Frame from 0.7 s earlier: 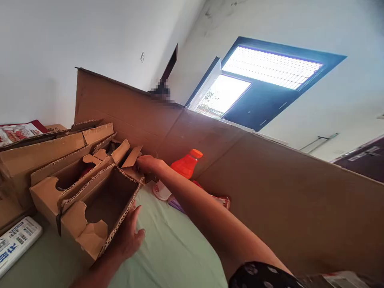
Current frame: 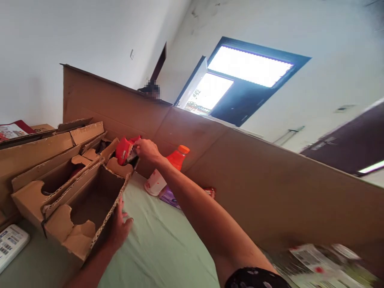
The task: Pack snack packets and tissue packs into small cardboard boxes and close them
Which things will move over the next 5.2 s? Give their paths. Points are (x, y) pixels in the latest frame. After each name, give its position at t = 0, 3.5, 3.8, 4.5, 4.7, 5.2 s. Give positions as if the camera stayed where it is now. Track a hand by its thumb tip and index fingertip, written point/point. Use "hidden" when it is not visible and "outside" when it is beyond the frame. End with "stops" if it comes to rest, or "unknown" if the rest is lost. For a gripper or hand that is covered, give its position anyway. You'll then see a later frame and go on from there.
small red snack packet: (125, 150) (166, 205) stops
white Three Squirrels snack packet: hidden (34, 143) (177, 196) (221, 227) stops
left hand: (129, 218)/(120, 196) (128, 210)/(122, 198) unknown
right hand: (134, 148)/(132, 149) (91, 134)/(82, 135) (225, 193)/(219, 196) (222, 203)/(213, 200) (143, 161)/(135, 160) (104, 151)/(102, 149)

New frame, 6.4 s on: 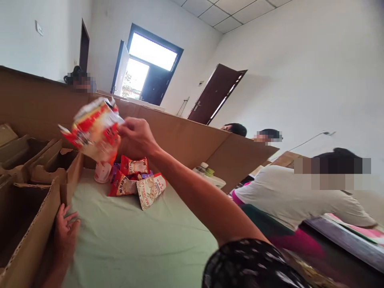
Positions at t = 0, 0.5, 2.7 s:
large rice cracker bag: (95, 130) (161, 197) (140, 208)
right hand: (118, 128)/(115, 134) (175, 188)/(171, 191) outside

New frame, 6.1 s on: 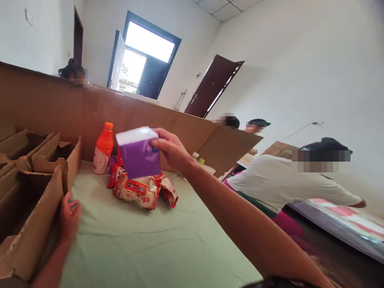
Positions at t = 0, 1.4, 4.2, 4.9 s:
purple tissue pack: (139, 153) (161, 178) (201, 191) (162, 249)
small cardboard box: (27, 220) (85, 253) (167, 241) (163, 244)
left hand: (78, 204)/(71, 192) outside (145, 277)/(121, 221) (143, 285)/(120, 225)
right hand: (149, 137)/(142, 135) (188, 242)/(177, 232) (214, 210)/(201, 191) (179, 256)/(169, 240)

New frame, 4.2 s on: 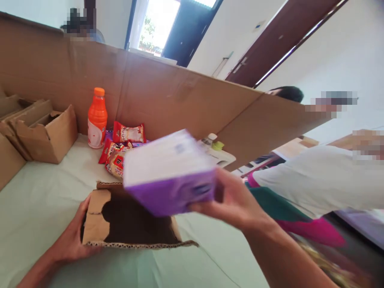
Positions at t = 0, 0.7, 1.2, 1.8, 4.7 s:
purple tissue pack: (170, 174) (126, 224) (132, 226) hidden hidden
small cardboard box: (133, 218) (129, 219) (132, 224) (133, 229) (291, 220)
left hand: (103, 242)/(94, 193) (101, 247)/(92, 196) (94, 257)/(76, 209) (93, 226)/(96, 202) outside
right hand: (184, 197)/(180, 174) (144, 233)/(139, 217) (189, 281)/(176, 211) (159, 232)/(151, 204) (170, 232)/(166, 222)

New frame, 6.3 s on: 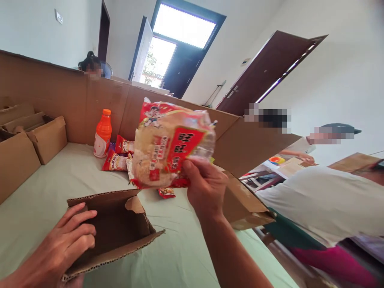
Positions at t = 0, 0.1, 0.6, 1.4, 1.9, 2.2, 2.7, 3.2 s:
large rice cracker bag: (171, 146) (155, 165) (107, 216) (99, 228) (99, 222) (108, 223) (105, 226) (105, 226)
small cardboard box: (111, 230) (110, 235) (106, 231) (107, 236) (108, 223) (110, 225) (111, 222) (114, 218)
left hand: (72, 261)/(95, 254) (74, 258)/(99, 246) (69, 252)/(79, 245) (70, 252)/(76, 239) (65, 237)/(74, 223) (65, 241)/(76, 225) (69, 247)/(75, 222) (81, 227)/(88, 207)
right hand: (183, 161)/(177, 162) (169, 180)/(163, 182) (139, 210)/(134, 223) (121, 225)/(110, 237) (125, 229)/(109, 218) (139, 217)/(134, 219) (123, 217)/(112, 201) (146, 223)/(131, 213)

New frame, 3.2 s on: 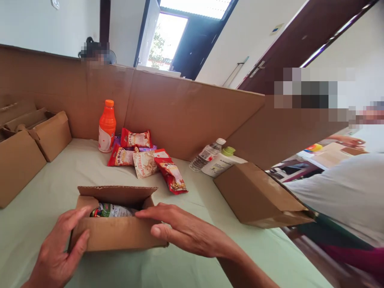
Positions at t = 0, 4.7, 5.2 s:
red and yellow snack pouch: (172, 176) (206, 169) (133, 214)
small cardboard box: (117, 222) (305, 249) (305, 249)
small cardboard box: (19, 166) (132, 212) (130, 228)
left hand: (82, 230)/(89, 211) (97, 233)/(112, 234) (97, 236)/(110, 237)
right hand: (153, 230)/(137, 216) (201, 174)/(196, 176) (144, 207)/(148, 222)

